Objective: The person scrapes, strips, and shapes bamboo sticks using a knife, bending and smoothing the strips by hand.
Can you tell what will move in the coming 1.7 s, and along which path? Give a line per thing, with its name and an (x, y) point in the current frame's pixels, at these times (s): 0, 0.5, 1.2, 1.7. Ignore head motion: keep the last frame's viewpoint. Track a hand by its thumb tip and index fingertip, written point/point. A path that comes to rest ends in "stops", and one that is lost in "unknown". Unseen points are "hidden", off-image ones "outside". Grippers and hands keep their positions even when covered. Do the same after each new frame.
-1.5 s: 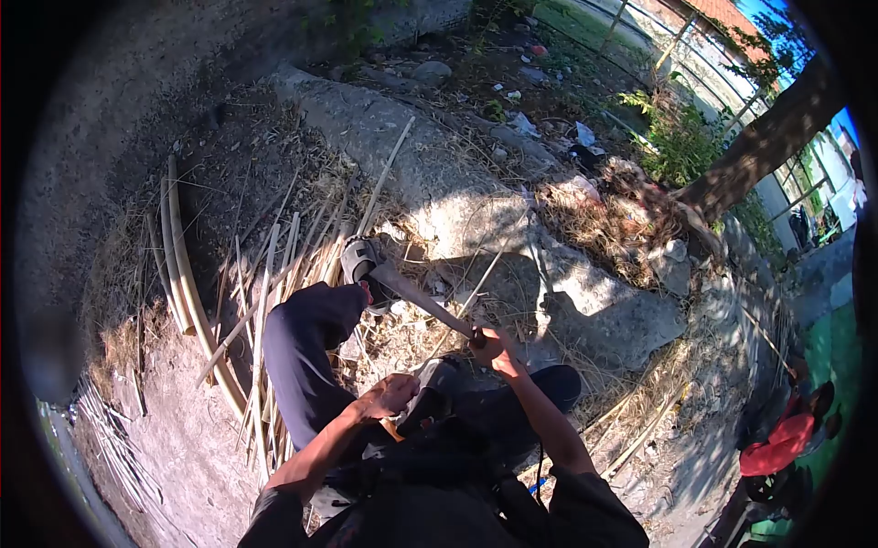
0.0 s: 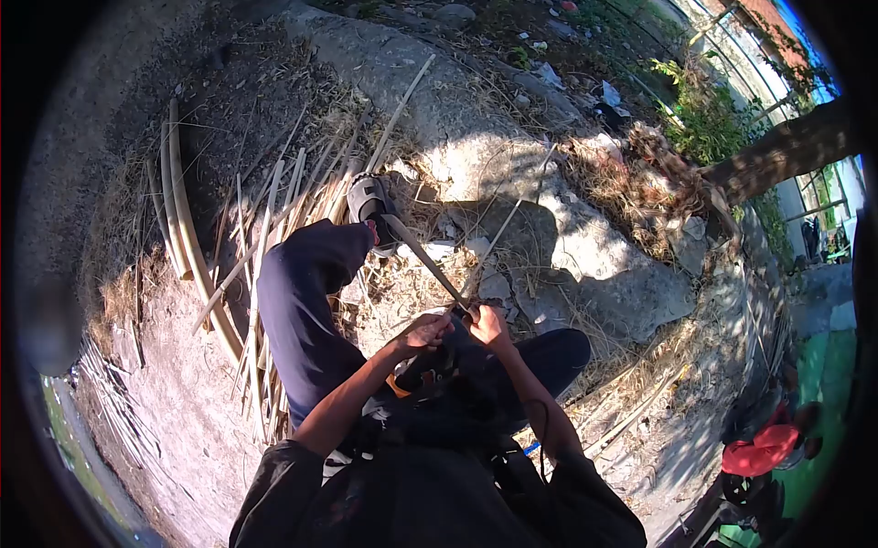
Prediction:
long-bladed knife: (429, 264) (438, 257) (428, 257) (464, 235)
left hand: (451, 315)/(449, 333) (450, 321)/(442, 330) (441, 327)/(436, 336) (432, 337)/(420, 348)
right hand: (465, 317)/(475, 312) (474, 311)/(484, 312) (471, 303)/(479, 299) (493, 287)/(501, 288)

